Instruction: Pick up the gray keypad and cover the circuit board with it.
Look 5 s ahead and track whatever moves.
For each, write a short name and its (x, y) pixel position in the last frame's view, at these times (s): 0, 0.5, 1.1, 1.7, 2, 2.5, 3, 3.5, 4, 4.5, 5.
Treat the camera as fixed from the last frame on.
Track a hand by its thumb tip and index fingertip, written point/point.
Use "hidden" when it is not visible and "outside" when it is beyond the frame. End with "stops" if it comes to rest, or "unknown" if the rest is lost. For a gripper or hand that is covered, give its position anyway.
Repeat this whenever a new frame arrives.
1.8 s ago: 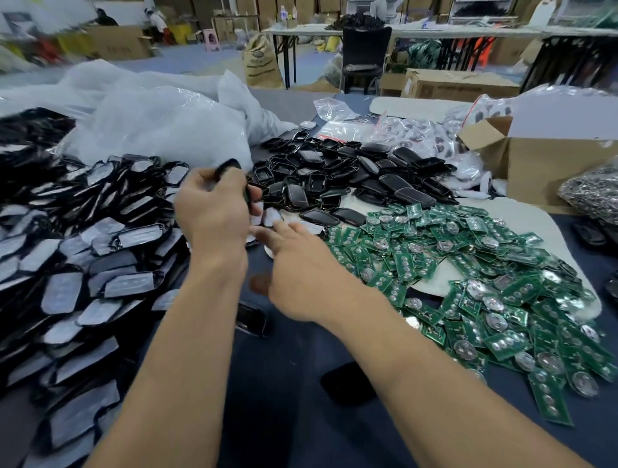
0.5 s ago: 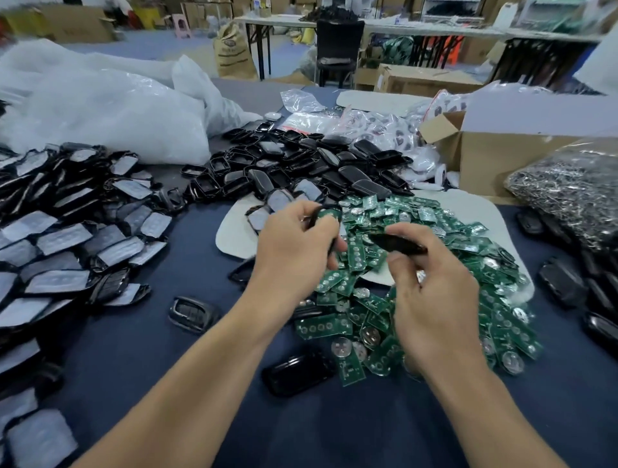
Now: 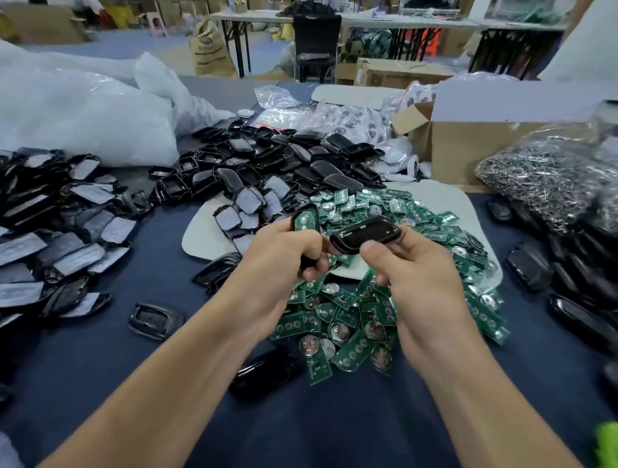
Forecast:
black key fob housing with green circuit board: (306, 227) (291, 222) (308, 223) (317, 236) (317, 237) (328, 242) (346, 239) (365, 236) (347, 253) (339, 256) (336, 248)
black cover with gray keypad: (365, 234) (344, 230) (365, 238) (364, 239) (357, 242) (348, 246) (355, 239) (371, 236) (356, 255) (354, 253) (374, 240)
left hand: (319, 260)/(321, 250) (323, 241)/(310, 236) (353, 218)/(340, 235) (319, 236)/(335, 233) (318, 236)/(339, 233) (326, 243)/(354, 233) (333, 247)/(367, 230) (355, 264)/(369, 215) (336, 275)/(351, 229) (337, 258)/(348, 238) (321, 251)/(345, 229)
right hand: (361, 247)/(361, 242) (360, 241)/(382, 241) (356, 250)/(356, 229) (365, 251)/(355, 222) (352, 254)/(355, 223) (342, 264)/(343, 232) (342, 257)/(344, 229) (348, 248)/(359, 230) (339, 270)/(344, 225) (347, 265)/(348, 238) (380, 244)/(353, 236)

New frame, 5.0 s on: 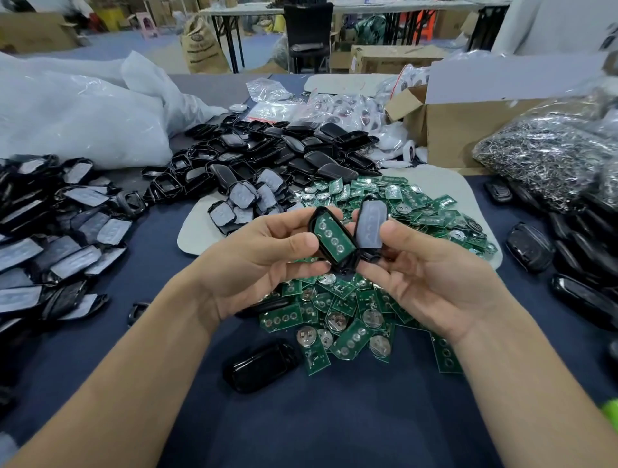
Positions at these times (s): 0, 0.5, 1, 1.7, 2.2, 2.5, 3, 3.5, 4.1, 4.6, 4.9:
black key fob housing with green circuit board: (332, 238) (329, 239) (337, 251) (343, 246) (334, 252) (340, 253) (346, 238) (348, 224) (342, 242) (347, 235) (402, 194)
black cover with gray keypad: (370, 228) (344, 239) (342, 250) (345, 245) (335, 251) (341, 252) (347, 236) (350, 224) (343, 241) (348, 234) (403, 194)
left hand: (316, 242)/(341, 218) (332, 257)/(336, 229) (332, 273)/(338, 230) (328, 251)/(336, 223) (321, 240)/(332, 237) (322, 236)/(335, 230) (333, 244)/(340, 221) (341, 232)/(338, 198) (338, 238)/(351, 223) (336, 231)/(335, 213) (327, 217)/(335, 211)
right hand: (376, 231)/(349, 225) (340, 264)/(342, 228) (331, 268)/(333, 229) (331, 262)/(334, 226) (339, 253)/(345, 237) (338, 254)/(341, 243) (348, 247)/(351, 230) (349, 244)/(349, 230) (352, 241)/(343, 235) (360, 232)/(349, 232) (383, 232)/(381, 213)

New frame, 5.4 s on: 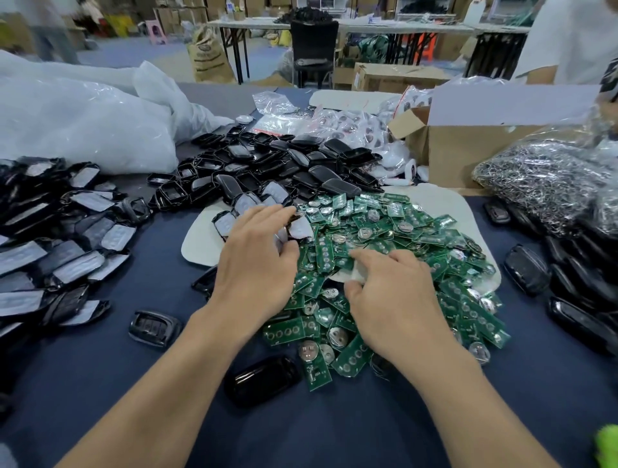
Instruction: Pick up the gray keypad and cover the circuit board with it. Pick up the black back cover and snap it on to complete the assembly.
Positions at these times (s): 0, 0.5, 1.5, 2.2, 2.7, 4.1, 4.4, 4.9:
green circuit board: hidden hidden (354, 275) (374, 249) (368, 247) (383, 240) (382, 250) (382, 249)
black cover with gray keypad: hidden (277, 238) (285, 244) (285, 271) stops
black key fob housing: hidden hidden hidden hidden (344, 184) (350, 243) (360, 236) (372, 248)
left hand: (286, 234)/(288, 201) (280, 236)/(265, 194) (287, 230)/(293, 215) (285, 193)/(303, 197) (327, 170)/(343, 162) (351, 260)/(325, 195) (357, 251)/(347, 224) (350, 246)/(368, 233)
right hand: (353, 275)/(354, 246) (377, 270)/(372, 258) (351, 269)/(351, 250) (373, 251)/(378, 244) (371, 247)/(378, 241) (392, 241)/(395, 232) (386, 247)/(396, 237) (385, 243)/(393, 238)

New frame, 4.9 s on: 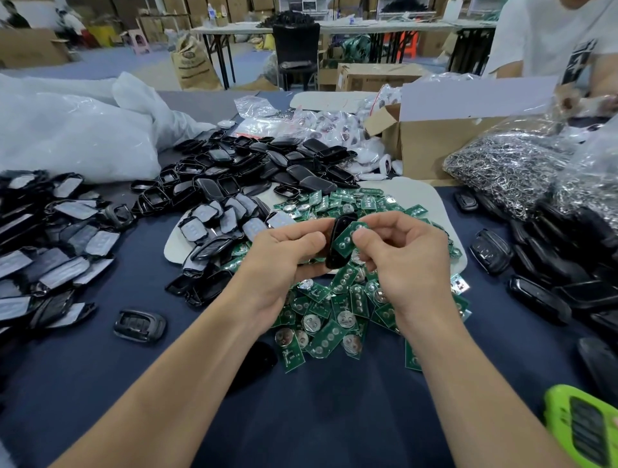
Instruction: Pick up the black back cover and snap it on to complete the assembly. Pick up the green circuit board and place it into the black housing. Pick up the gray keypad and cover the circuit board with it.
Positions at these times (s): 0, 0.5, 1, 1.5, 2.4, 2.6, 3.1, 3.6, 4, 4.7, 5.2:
green circuit board: (349, 239) (340, 243) (337, 250) (333, 252) (303, 225) (229, 201) (237, 209) (309, 238) (310, 237) (299, 219) (289, 219)
black cover with gray keypad: (262, 266) (262, 266) (262, 266) (262, 266) (262, 266) (262, 266) (257, 260) (318, 270) (321, 257) (325, 229) (328, 236)
black key fob housing: (342, 239) (332, 241) (333, 245) (327, 254) (301, 226) (229, 204) (237, 211) (307, 240) (309, 239) (298, 220) (288, 222)
left hand: (322, 239)/(337, 225) (322, 248)/(333, 230) (320, 248)/(335, 234) (320, 252)/(333, 238) (302, 236)/(309, 214) (235, 211)/(231, 198) (240, 219)/(235, 206) (307, 253)/(314, 232) (308, 255)/(313, 247) (308, 231)/(312, 204) (290, 232)/(300, 213)
right hand: (352, 233)/(357, 228) (345, 237)/(351, 235) (340, 242)/(345, 236) (334, 241)/(341, 241) (320, 247)/(319, 239) (292, 254)/(280, 250) (267, 246)/(273, 248) (325, 275)/(329, 243) (317, 238)/(320, 241) (306, 247)/(315, 221) (327, 249)/(316, 222)

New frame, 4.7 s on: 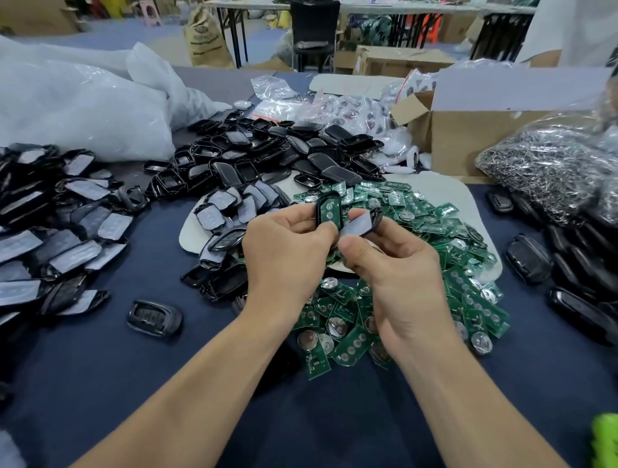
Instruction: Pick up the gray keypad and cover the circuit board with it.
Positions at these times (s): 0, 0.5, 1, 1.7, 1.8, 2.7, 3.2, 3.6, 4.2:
green circuit board: (330, 213) (319, 214) (328, 220) hidden hidden hidden (345, 244) (315, 215) (337, 226)
black cover with gray keypad: (358, 227) (366, 236) (362, 237) (360, 231) (359, 233) (357, 240) (364, 246) (387, 234) (390, 227)
black key fob housing: (329, 215) (318, 216) (326, 223) (352, 229) (351, 231) (349, 238) (343, 248) (314, 218) (336, 229)
left hand: (338, 227)/(346, 198) (318, 227)/(333, 208) (327, 232)/(338, 217) (333, 249)/(353, 222) (332, 253)/(355, 228) (339, 248)/(351, 213) (340, 239)/(349, 236) (308, 209)/(314, 210) (327, 220)/(336, 213)
right hand: (336, 244)/(347, 217) (364, 250)/(351, 219) (361, 247)/(349, 227) (335, 247)/(357, 231) (335, 249)/(356, 231) (336, 254)/(342, 214) (350, 250)/(343, 239) (377, 238)/(369, 224) (373, 233)/(383, 229)

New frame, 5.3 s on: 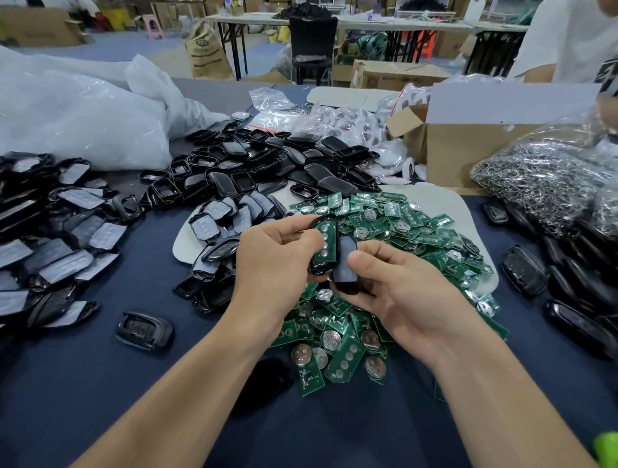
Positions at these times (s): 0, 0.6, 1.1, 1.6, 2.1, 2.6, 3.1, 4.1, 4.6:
green circuit board: (325, 244) (333, 233) (331, 245) (334, 246) hidden hidden hidden hidden hidden
black cover with gray keypad: (347, 263) (358, 260) (357, 256) (354, 256) (361, 246) (353, 259) (353, 263) (356, 251) (350, 252)
black key fob housing: (324, 246) (332, 236) (330, 248) (332, 249) (355, 245) (348, 258) (348, 262) (355, 253) (349, 252)
left hand: (319, 234)/(323, 219) (327, 225)/(333, 208) (331, 231)/(334, 211) (329, 237)/(334, 216) (340, 246)/(357, 228) (349, 271)/(348, 241) (344, 273)/(348, 246) (341, 251)/(354, 243) (339, 242)/(355, 237)
right hand: (347, 261)/(350, 259) (357, 260)/(340, 249) (361, 263)/(347, 248) (354, 263)/(343, 247) (338, 256)/(361, 236) (333, 283)/(346, 257) (329, 290)/(347, 268) (343, 260)/(351, 242) (349, 252)/(356, 243)

